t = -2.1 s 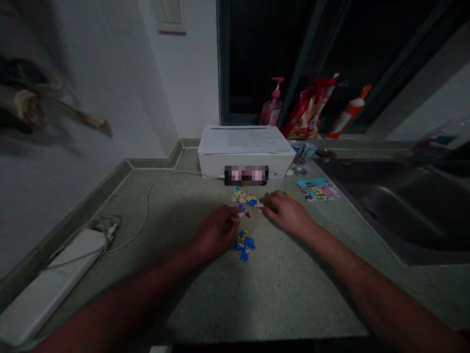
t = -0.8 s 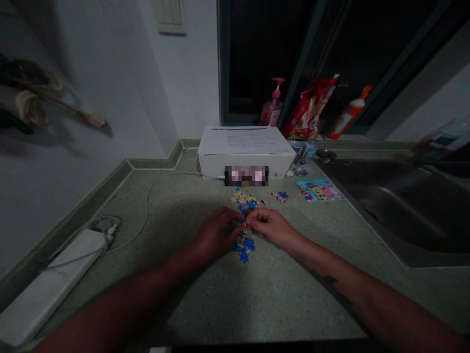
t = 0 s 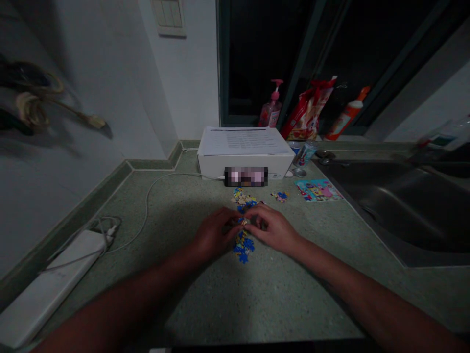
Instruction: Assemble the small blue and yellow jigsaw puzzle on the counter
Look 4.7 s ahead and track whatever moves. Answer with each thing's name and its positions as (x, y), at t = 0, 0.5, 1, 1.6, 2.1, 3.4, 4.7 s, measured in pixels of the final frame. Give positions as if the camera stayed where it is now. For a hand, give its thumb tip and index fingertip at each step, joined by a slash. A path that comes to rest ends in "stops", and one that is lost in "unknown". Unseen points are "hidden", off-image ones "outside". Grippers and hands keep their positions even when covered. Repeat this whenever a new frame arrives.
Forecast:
blue and yellow puzzle piece: (245, 222) (243, 223) (281, 195) hidden hidden hidden hidden
light blue patterned puzzle piece: hidden hidden (261, 209) (261, 209) (261, 210) (242, 221) hidden
right hand: (245, 226)/(243, 222) (247, 227)/(245, 226) (286, 192)/(286, 193) (262, 213)/(260, 211) (264, 212)/(262, 210) (249, 225)/(243, 218) (264, 205)/(261, 204)

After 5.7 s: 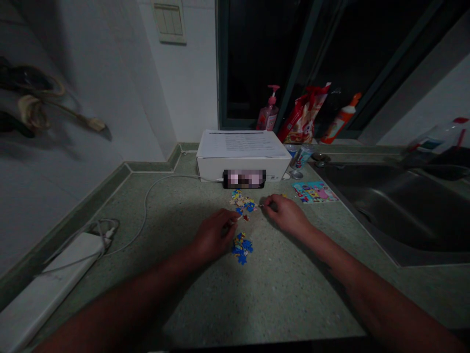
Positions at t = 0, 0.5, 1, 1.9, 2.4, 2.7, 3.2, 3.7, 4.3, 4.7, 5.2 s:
pink and white puzzle piece: (261, 206) (241, 224) (241, 222) (261, 200) hidden hidden hidden hidden hidden hidden hidden
dark blue puzzle piece: (250, 207) (250, 207) (250, 207) (250, 207) (250, 209) (246, 214) (244, 226) (245, 236) stops
left hand: (235, 225)/(241, 221) (239, 228)/(242, 225) (237, 226)/(239, 223) (233, 225)/(242, 220) (233, 225)/(241, 221) (237, 226)/(240, 222) (235, 222)/(238, 225) (232, 222)/(238, 221) (233, 222)/(238, 218) (227, 218)/(229, 216) (226, 214)/(231, 215)
right hand: (265, 206)/(264, 208) (240, 225)/(243, 222) (244, 227)/(238, 222) (266, 203)/(262, 201) (255, 210)/(252, 211) (247, 212)/(248, 216) (244, 230)/(248, 233) (249, 232)/(248, 234) (247, 218)/(242, 217) (244, 215)/(239, 210) (244, 213)/(239, 210)

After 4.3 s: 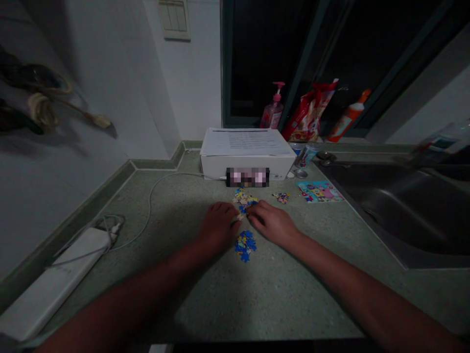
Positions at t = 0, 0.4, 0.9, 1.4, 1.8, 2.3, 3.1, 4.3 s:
yellow puzzle piece: hidden (240, 217) (240, 217) (242, 217) (242, 215) (242, 215) (243, 210) (242, 239)
left hand: (236, 220)/(241, 217) (230, 216)/(232, 214) (229, 212)/(234, 213) (229, 214)/(234, 214) (233, 216)/(240, 219) (237, 217)/(241, 217) (234, 213)/(239, 211) (230, 214)/(234, 213)

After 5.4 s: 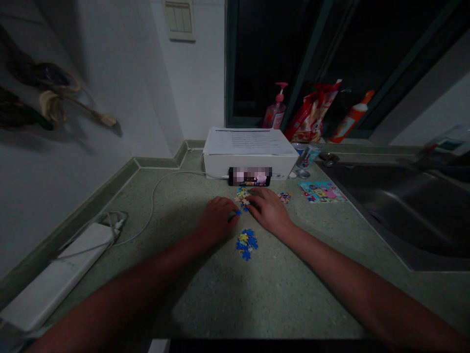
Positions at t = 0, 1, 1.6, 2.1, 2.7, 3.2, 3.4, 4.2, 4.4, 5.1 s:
purple patterned puzzle piece: (247, 202) (244, 206) (245, 212) (281, 194) hidden hidden hidden hidden hidden hidden
yellow patterned puzzle piece: hidden hidden hidden hidden (259, 206) (244, 215) (244, 214) (280, 193) (282, 195) hidden
right hand: (249, 204)/(244, 200) (249, 207)/(245, 208) (249, 215)/(243, 211) (284, 197)/(281, 195) (262, 206)/(258, 206) (247, 217)/(247, 218) (248, 216)/(246, 214) (285, 194)/(283, 192) (285, 196)/(284, 196) (258, 204)/(254, 203)

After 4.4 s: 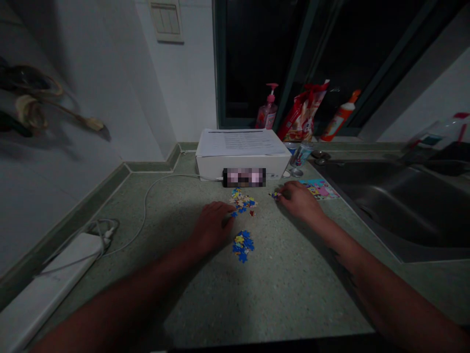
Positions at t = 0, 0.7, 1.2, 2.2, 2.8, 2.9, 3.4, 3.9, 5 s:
bright blue puzzle piece: hidden (251, 204) (252, 205) (241, 212) (239, 213) (239, 213) (240, 213) (240, 212) (253, 206)
left hand: (228, 218)/(236, 213) (229, 217)/(237, 218) (228, 218)/(235, 216) (240, 220)/(240, 224) (236, 217)/(238, 214) (236, 218)/(238, 214) (235, 216)/(240, 214) (232, 216)/(235, 218) (226, 209)/(231, 204)
right hand: (279, 196)/(278, 195) (253, 205)/(250, 204) (256, 205)/(252, 206) (245, 219)/(239, 220) (242, 218)/(239, 211) (243, 217)/(238, 210) (246, 217)/(236, 212) (245, 216)/(237, 211) (252, 210)/(253, 204)

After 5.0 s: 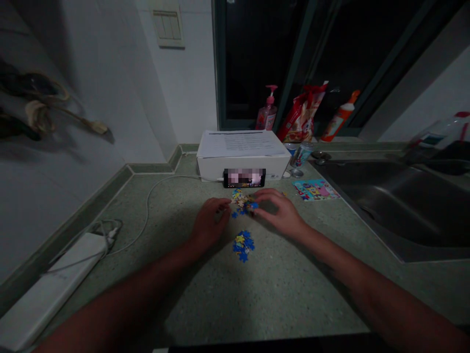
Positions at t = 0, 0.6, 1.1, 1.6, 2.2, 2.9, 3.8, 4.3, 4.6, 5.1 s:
multicolored puzzle piece: hidden (245, 211) (243, 212) (240, 216) (278, 193) hidden hidden hidden hidden hidden
red and cream puzzle piece: (253, 213) (253, 213) (253, 213) (253, 213) (253, 213) (253, 213) (250, 214) (243, 219) stops
left hand: (227, 209)/(232, 204) (233, 218)/(236, 215) (231, 216)/(235, 219) (234, 217)/(238, 220) (234, 217)/(239, 219) (233, 217)/(239, 219) (235, 218)/(240, 220) (239, 220)/(242, 222) stops
right hand: (253, 209)/(253, 204) (247, 222)/(246, 221) (246, 218)/(243, 220) (242, 218)/(240, 218) (282, 193)/(278, 193) (258, 213)/(253, 214) (251, 216)/(254, 217) (245, 220)/(246, 219) (247, 220)/(245, 217) (243, 222)/(244, 218)

